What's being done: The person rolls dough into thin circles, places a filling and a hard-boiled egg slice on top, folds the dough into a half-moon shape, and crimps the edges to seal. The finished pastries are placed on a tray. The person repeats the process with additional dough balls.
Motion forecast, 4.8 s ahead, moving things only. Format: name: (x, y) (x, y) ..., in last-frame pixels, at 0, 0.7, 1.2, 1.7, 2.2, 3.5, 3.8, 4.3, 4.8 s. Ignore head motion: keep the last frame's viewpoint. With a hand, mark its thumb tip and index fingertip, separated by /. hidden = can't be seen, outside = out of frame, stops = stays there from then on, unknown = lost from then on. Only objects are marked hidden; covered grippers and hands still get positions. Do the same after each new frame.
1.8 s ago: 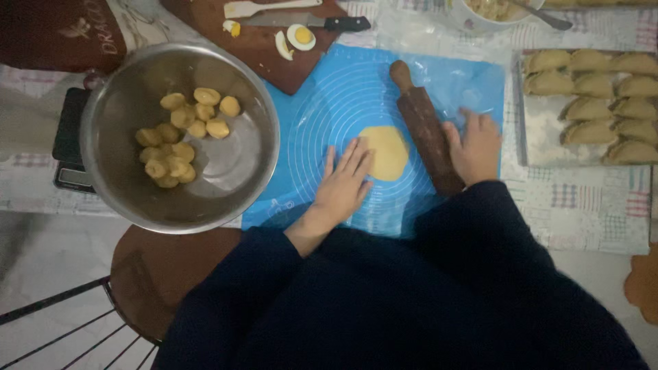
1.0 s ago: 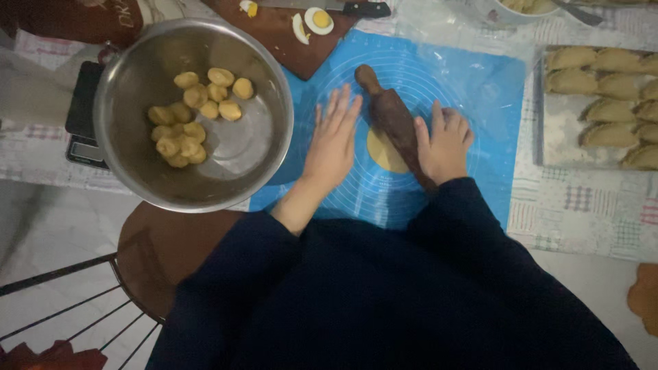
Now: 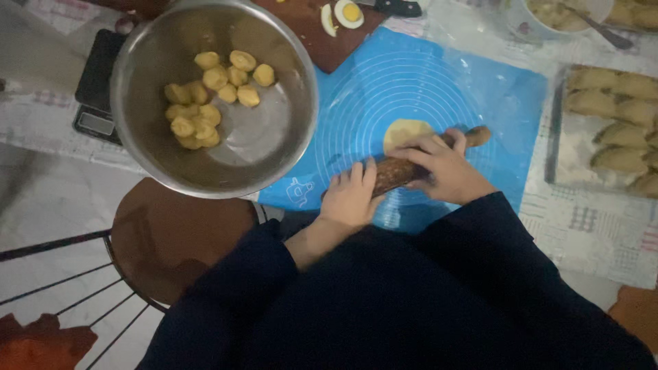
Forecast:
wooden rolling pin: (403, 169) (383, 133) (406, 177) (451, 150) (431, 158) (381, 161) (389, 162) (407, 162) (395, 120)
left hand: (382, 198)/(370, 158) (360, 139)/(340, 100) (378, 202)/(378, 164) (385, 186)/(386, 151) (391, 197)/(386, 154) (333, 172)/(329, 132) (341, 179)/(351, 132) (372, 185)/(359, 147) (346, 96)/(335, 78)
right hand: (405, 192)/(390, 153) (363, 96)/(360, 70) (406, 199)/(398, 159) (435, 168)/(464, 150) (432, 163)/(477, 146) (345, 172)/(369, 129) (377, 185)/(402, 135) (399, 169)/(400, 144) (384, 73)/(389, 64)

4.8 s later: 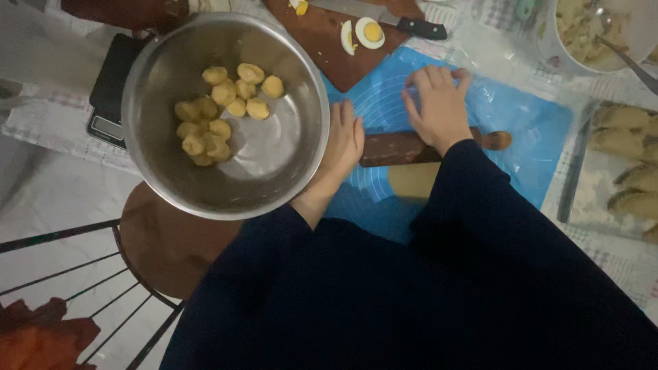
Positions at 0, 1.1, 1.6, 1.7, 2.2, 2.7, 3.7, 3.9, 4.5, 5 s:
wooden rolling pin: (410, 147) (462, 176) (422, 188) (414, 178) (414, 176) (453, 184) (506, 178) stops
left hand: (360, 119)/(349, 98) (370, 237)/(369, 197) (368, 240)/(367, 201) (369, 233)/(369, 194) (376, 212)/(382, 174) (372, 206)/(371, 167) (399, 179)/(404, 142) (404, 172)/(414, 144) (414, 156)/(428, 123) (449, 195)/(467, 155)
right hand: (403, 96)/(409, 87) (451, 218)/(487, 188) (415, 220)/(445, 189) (401, 208)/(442, 187) (397, 194)/(477, 168) (473, 206)/(545, 183) (434, 197)/(462, 160) (435, 185)/(444, 150) (477, 154)/(478, 131) (534, 124)/(544, 102)

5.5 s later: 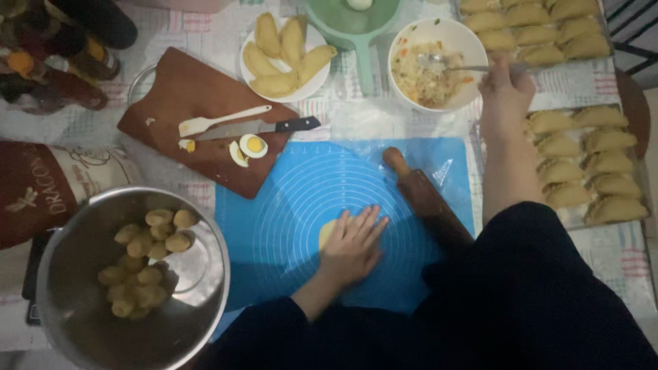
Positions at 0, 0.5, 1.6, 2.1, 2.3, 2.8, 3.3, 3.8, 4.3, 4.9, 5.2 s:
metal spoon: (469, 68) (464, 69) (455, 87) (474, 78) (482, 73) (507, 82) (382, 257) (376, 268) (380, 261) (448, 172) (461, 106)
spoonful of vegetable filling: hidden hidden hidden (440, 71) (440, 67) (456, 63) (351, 237) (350, 245) (350, 253) (353, 248) (354, 247)
left hand: (381, 254)/(385, 217) (383, 251)/(386, 214) (383, 249)/(386, 211) (384, 252)/(388, 214) (386, 253)/(389, 215) (324, 237)/(317, 206) (320, 264)/(315, 237) (334, 274)/(332, 242) (341, 275)/(336, 246) (340, 274)/(331, 243) (345, 278)/(341, 235)
right hand: (500, 61)/(497, 58) (481, 75)/(474, 68) (481, 85)/(489, 83) (510, 82)/(518, 79) (520, 75)/(530, 73) (576, 82)/(581, 87) (418, 245)/(427, 241) (414, 264)/(418, 266) (419, 255)/(427, 257) (514, 164)/(517, 162) (508, 95)/(507, 99)

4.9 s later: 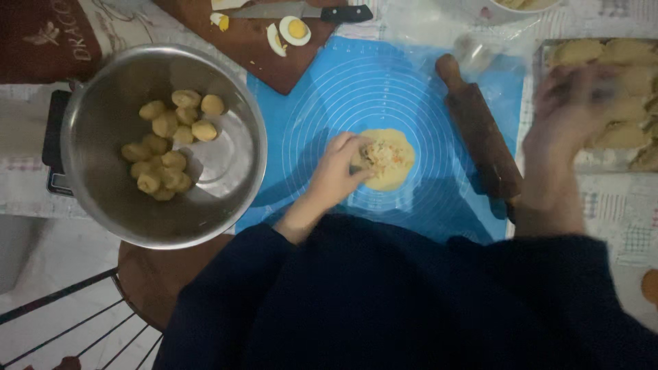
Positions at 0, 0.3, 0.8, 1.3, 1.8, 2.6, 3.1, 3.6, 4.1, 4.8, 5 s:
metal spoon: (519, 65) outside hidden hidden hidden outside stops
thin hard-boiled egg wedge: (276, 40) (276, 40) (276, 40) (276, 40) (276, 40) (276, 28) (281, 38) (277, 36) (382, 141) (376, 149) (377, 148)
left hand: (371, 174)/(368, 140) (376, 180)/(379, 134) (380, 177)/(380, 133) (378, 174)/(385, 139) (381, 172)/(388, 146) (281, 37)/(273, 26) (285, 39)/(276, 30) (283, 39)/(277, 30) (385, 142)/(382, 136) (370, 147)/(372, 141) (366, 148)/(368, 141)
right hand: (589, 69)/(591, 68) outside (560, 56)/(574, 44) (401, 172)/(401, 140) (393, 170)/(391, 144) (419, 140)/(422, 134) (392, 142)/(396, 135) (405, 135)/(407, 129) (389, 145)/(388, 131) (385, 147)/(385, 139) (388, 145)/(386, 138)

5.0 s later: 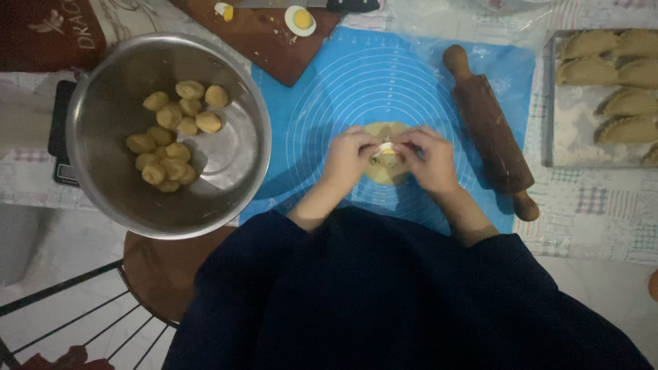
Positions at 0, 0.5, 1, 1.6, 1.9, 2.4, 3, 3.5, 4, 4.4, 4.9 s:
left hand: (375, 148)/(377, 140) (362, 174)/(362, 152) (377, 161)/(392, 139) (383, 189)/(385, 162) (382, 176)/(382, 168) (381, 163)/(383, 147) (384, 159)/(385, 144) (386, 146)/(384, 142) (387, 140)/(381, 138) stops
right hand: (398, 145)/(396, 138) (408, 175)/(413, 165) (389, 187)/(392, 179) (389, 183)/(398, 174) (390, 185)/(399, 169) (396, 167)/(394, 149) (396, 154)/(393, 141) (398, 149)/(396, 139) (401, 146)/(399, 140) (404, 146)/(403, 138) (404, 136)/(405, 134)

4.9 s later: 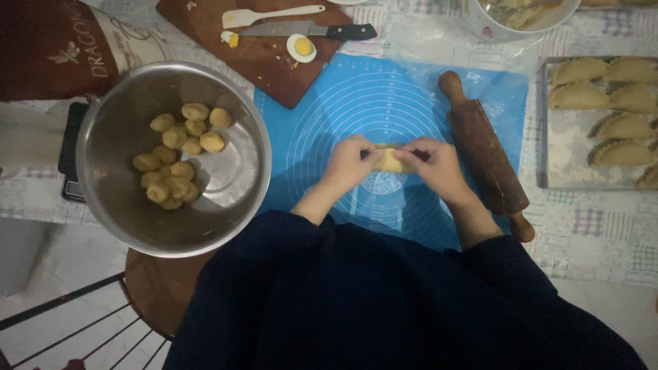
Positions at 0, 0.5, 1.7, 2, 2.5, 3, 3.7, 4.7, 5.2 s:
left hand: (380, 154)/(373, 155) (385, 147)/(374, 151) (382, 145)/(375, 139) (381, 147)/(376, 142) (395, 179)/(392, 149) (402, 185)/(397, 151) (402, 186)/(399, 149) (395, 179)/(381, 127) (379, 184)/(374, 145)
right hand: (399, 155)/(400, 152) (397, 149)/(398, 147) (392, 146)/(401, 146) (392, 148)/(405, 147) (403, 147)/(407, 150) (405, 153)/(413, 151) (398, 190)/(405, 158) (407, 190)/(385, 145) (415, 194)/(376, 148)

